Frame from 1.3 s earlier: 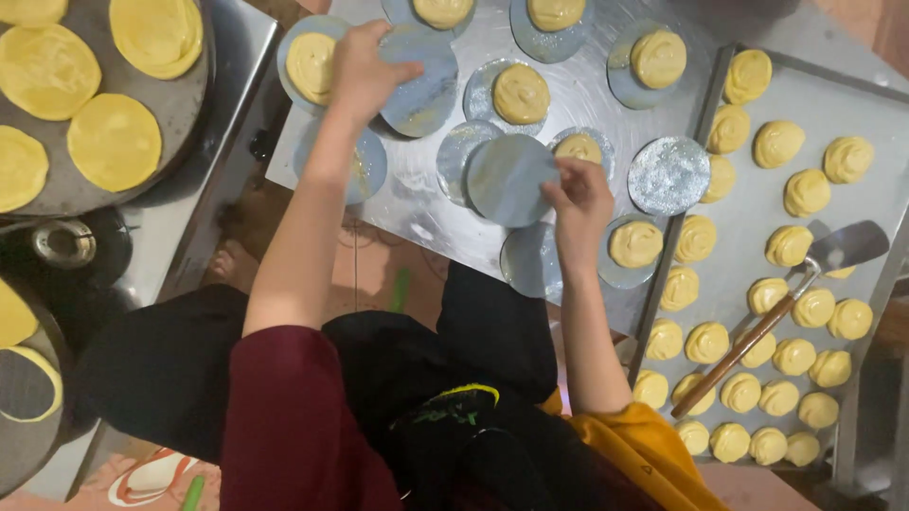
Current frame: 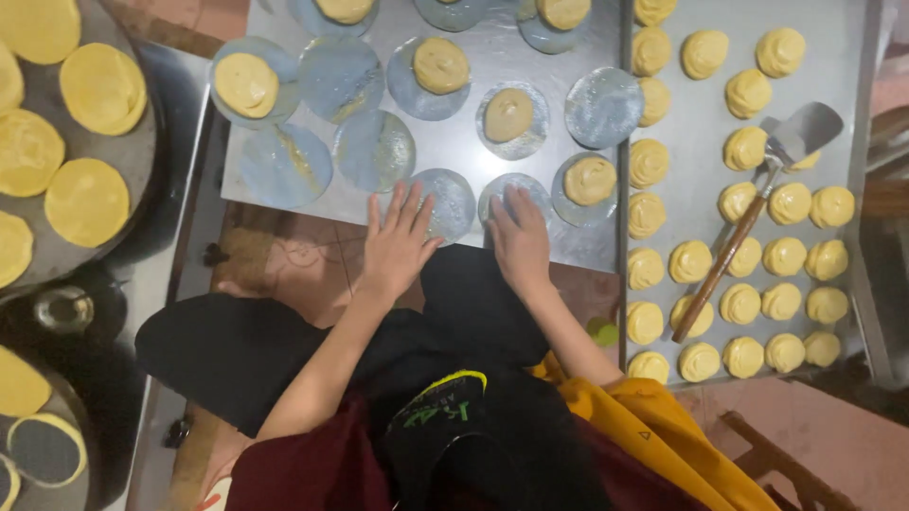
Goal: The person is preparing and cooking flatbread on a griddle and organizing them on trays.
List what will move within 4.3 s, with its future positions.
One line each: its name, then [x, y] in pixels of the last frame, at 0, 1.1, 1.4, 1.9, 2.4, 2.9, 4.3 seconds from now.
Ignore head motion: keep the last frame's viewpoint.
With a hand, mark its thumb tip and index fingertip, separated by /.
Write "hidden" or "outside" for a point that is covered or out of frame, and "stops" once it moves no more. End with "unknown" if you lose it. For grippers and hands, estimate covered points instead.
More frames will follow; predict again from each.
metal spatula with wooden handle: [760, 199] [803, 199] [801, 204] [837, 174] [792, 157] [773, 96] [694, 231]
shiny oiled disc: [604, 106] [612, 68] [587, 92] [579, 95] stops
yellow dough round: [646, 162] [646, 162] [646, 162] [657, 148] [658, 87] [654, 12] [448, 232]
yellow dough round: [650, 101] [650, 101] [650, 101] [650, 101] [655, 63] [660, 22] [509, 223]
yellow dough round: [650, 51] [650, 51] [650, 51] [650, 51] [650, 51] [663, 37] [582, 95]
left hand: [439, 239]/[430, 198] [602, 111]/[627, 73] [578, 132]/[597, 102] [694, 172]/[662, 126] [665, 89]/[669, 60] [663, 21]/outside [439, 239]/[435, 216]
right hand: [492, 222]/[497, 198] [790, 252]/[810, 228] [810, 245]/[825, 220] [857, 207]/[852, 189] [784, 186]/[790, 167] [764, 135]/[772, 113] [552, 213]/[513, 206]

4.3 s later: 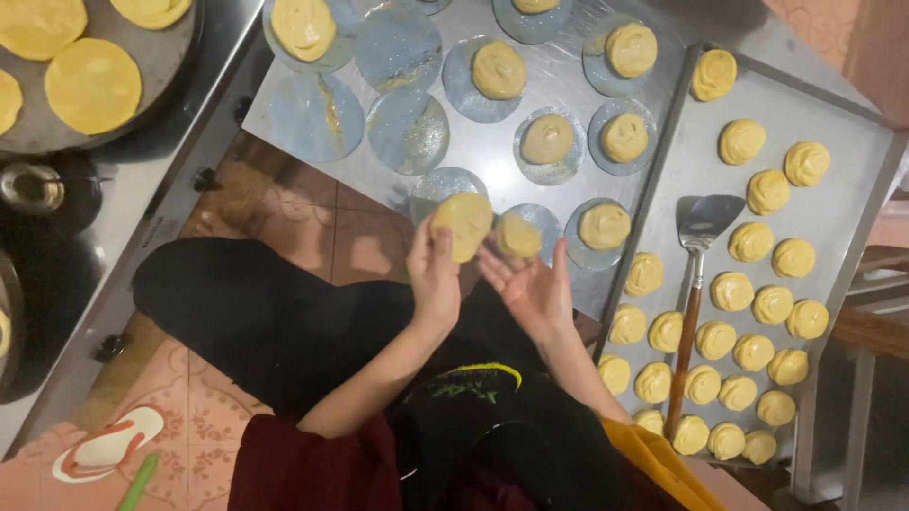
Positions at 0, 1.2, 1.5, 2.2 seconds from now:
metal spatula with wooden handle: [693, 298] [776, 314] [776, 329] [781, 252]
yellow dough round: [460, 226] [484, 211] stops
yellow dough round: [518, 236] [550, 242] [550, 242] hidden
yellow dough round: [643, 273] [643, 273] [642, 266] [749, 122]
left hand: [450, 230]/[452, 206] [637, 296]/[659, 256] [661, 317]/[667, 264] [757, 131]/[783, 109]
right hand: [564, 239]/[527, 221] [752, 326]/[762, 311] [749, 335]/[751, 325] [753, 252]/[748, 248]

